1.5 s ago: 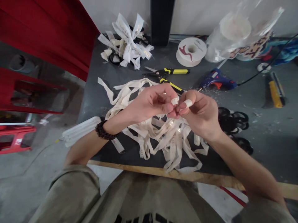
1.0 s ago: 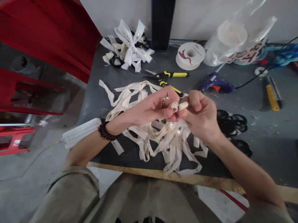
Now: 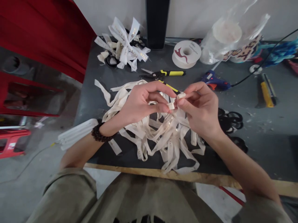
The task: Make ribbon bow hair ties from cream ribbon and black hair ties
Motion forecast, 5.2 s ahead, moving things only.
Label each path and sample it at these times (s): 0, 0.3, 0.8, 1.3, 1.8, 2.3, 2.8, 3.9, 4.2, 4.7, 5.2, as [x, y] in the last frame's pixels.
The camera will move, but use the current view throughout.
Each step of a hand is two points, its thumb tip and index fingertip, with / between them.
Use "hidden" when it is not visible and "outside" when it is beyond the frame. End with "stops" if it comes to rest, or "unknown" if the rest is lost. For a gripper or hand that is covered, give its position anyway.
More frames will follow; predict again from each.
cream ribbon bow: [176, 102] [174, 102] [171, 107] [171, 109] [169, 104] [171, 105] [173, 108] [165, 104] [165, 102] [165, 103] [166, 105]
left hand: [175, 112]/[173, 97] [177, 112]/[175, 86] [176, 113]/[176, 98] [175, 114]/[165, 108] [176, 111]/[164, 105] [175, 114]/[162, 109] [175, 116]/[163, 111] [169, 109]/[160, 106] [168, 106]/[161, 104] [166, 104]/[161, 103] [164, 106]/[157, 106]
right hand: [176, 101]/[186, 93] [173, 105]/[185, 93] [170, 108]/[180, 100] [169, 107]/[173, 106] [170, 108]/[170, 105] [178, 100]/[177, 101] [181, 100]/[179, 102] [166, 109]/[165, 107] [165, 107]/[165, 106] [167, 105]/[165, 104] [166, 107]/[172, 98]

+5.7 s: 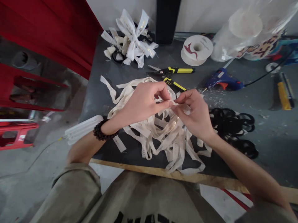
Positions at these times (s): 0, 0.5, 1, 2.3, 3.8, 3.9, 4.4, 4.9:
cream ribbon bow: [175, 104] [176, 103] [178, 104] [176, 104] [183, 93] [182, 94] [177, 98] [175, 95]
left hand: [173, 103]/[168, 103] [175, 101]/[165, 101] [174, 102]/[166, 102] [176, 103]/[174, 99] [170, 89]/[169, 90] [173, 87]/[172, 85] [181, 103]/[177, 102] [176, 100]/[172, 91]
right hand: [173, 107]/[180, 101] [175, 106]/[178, 100] [176, 107]/[181, 98] [177, 105]/[175, 104] [199, 85]/[196, 90] [196, 87]/[194, 92] [177, 104]/[184, 92] [176, 107]/[179, 92]

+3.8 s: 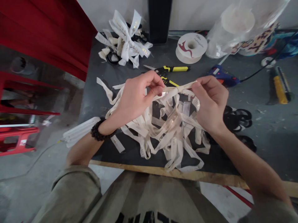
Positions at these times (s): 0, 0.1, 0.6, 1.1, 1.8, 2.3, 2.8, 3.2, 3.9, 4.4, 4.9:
cream ribbon bow: [177, 91] [176, 92] [172, 97] [169, 94] [168, 98] [168, 97] [171, 98] [174, 106] [175, 101] [174, 103] [173, 100]
left hand: [164, 88]/[163, 89] [167, 86]/[166, 84] [176, 102]/[171, 100] [170, 99]/[166, 90] [171, 105]/[170, 95] [176, 107]/[175, 94] [178, 100]/[172, 100] [179, 117]/[174, 115] [161, 136]/[182, 110] [181, 111]/[175, 107] [178, 109]/[169, 109]
right hand: [192, 83]/[190, 87] [189, 84]/[188, 90] [171, 102]/[178, 90] [171, 105]/[173, 90] [172, 100]/[172, 98] [174, 98]/[178, 89] [177, 97]/[178, 87] [173, 100]/[174, 104] [182, 95]/[181, 94] [176, 102]/[177, 101] [180, 100]/[179, 99]

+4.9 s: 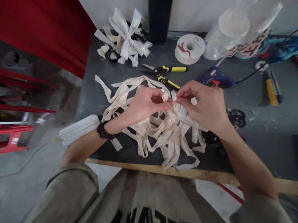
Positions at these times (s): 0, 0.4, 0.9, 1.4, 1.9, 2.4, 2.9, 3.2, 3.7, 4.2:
cream ribbon bow: [171, 100] [171, 98] [173, 103] [171, 96] [168, 93] [169, 96] [170, 96] [171, 104] [171, 96] [168, 93]
left hand: [176, 108]/[167, 108] [174, 108]/[169, 103] [174, 112]/[171, 113] [170, 97]/[170, 96] [171, 92]/[166, 93] [175, 100]/[171, 96] [176, 101]/[169, 103] [179, 113]/[171, 114] [173, 94]/[171, 98] [173, 94]/[169, 95]
right hand: [178, 99]/[177, 98] [175, 96]/[173, 91] [170, 99]/[173, 104] [175, 93]/[176, 93] [166, 103]/[173, 88] [173, 92]/[176, 96] [178, 90]/[178, 91] [170, 99]/[171, 102] [171, 99]/[175, 97] [173, 97]/[174, 83]

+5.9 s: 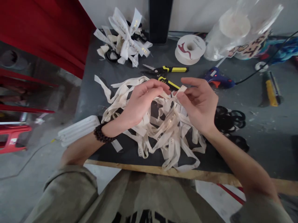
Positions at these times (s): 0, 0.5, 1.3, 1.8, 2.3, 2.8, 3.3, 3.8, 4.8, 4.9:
cream ribbon bow: [172, 97] [171, 98] [172, 100] [172, 102] [171, 102] [171, 103] [171, 103] [172, 104] [171, 100] [172, 99]
left hand: [165, 86]/[171, 91] [172, 98]/[169, 102] [172, 101]/[166, 103] [177, 108]/[168, 101] [179, 108]/[166, 97] [177, 106]/[172, 84] [173, 96]/[172, 84] [173, 108]/[172, 90] [166, 101]/[165, 97] [166, 100]/[164, 95]
right hand: [177, 93]/[181, 82] [169, 102]/[172, 95] [174, 104]/[172, 104] [173, 104]/[174, 105] [169, 103]/[175, 106] [168, 103]/[171, 101] [172, 100]/[170, 98] [169, 102]/[170, 100] [169, 101]/[171, 103] [171, 100]/[174, 100]

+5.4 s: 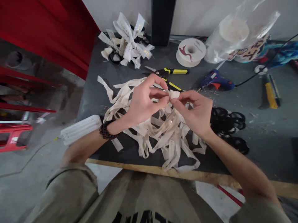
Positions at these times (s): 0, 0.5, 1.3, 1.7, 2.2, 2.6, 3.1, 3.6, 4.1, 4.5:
left hand: [169, 98]/[167, 90] [176, 100]/[169, 88] [167, 97]/[167, 98] [168, 98]/[173, 95] [168, 98]/[173, 97] [175, 102]/[172, 102] [176, 103]/[173, 100] [178, 104]/[171, 102] [176, 102]/[166, 97] [169, 99]/[170, 91]

